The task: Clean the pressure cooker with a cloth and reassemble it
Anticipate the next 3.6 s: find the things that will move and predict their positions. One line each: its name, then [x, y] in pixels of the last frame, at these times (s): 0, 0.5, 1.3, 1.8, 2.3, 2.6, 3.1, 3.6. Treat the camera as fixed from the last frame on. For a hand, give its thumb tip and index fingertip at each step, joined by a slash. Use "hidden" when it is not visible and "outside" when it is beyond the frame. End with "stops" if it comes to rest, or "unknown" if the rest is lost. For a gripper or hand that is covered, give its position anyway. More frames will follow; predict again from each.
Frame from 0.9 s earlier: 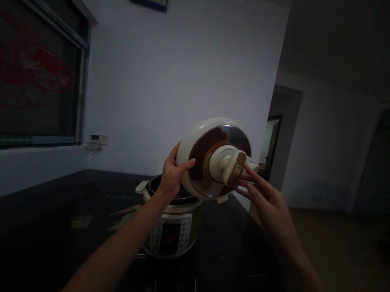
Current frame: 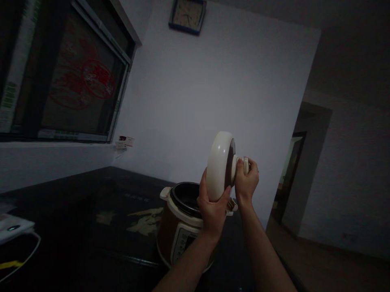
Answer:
cream and brown pressure cooker lid: [222, 166] [227, 167] [203, 186] [195, 194] [194, 198] stops
left hand: [229, 185]/[206, 170] [180, 183]/[187, 174] [162, 186]/[167, 181] [165, 187]/[169, 181] [166, 189]/[168, 181] stops
right hand: [241, 159]/[245, 158] [230, 147]/[232, 150] [202, 165]/[205, 164] [195, 173]/[197, 172] [193, 176]/[196, 176] [194, 176]/[197, 176] [193, 177]/[196, 175] [191, 179]/[197, 176]

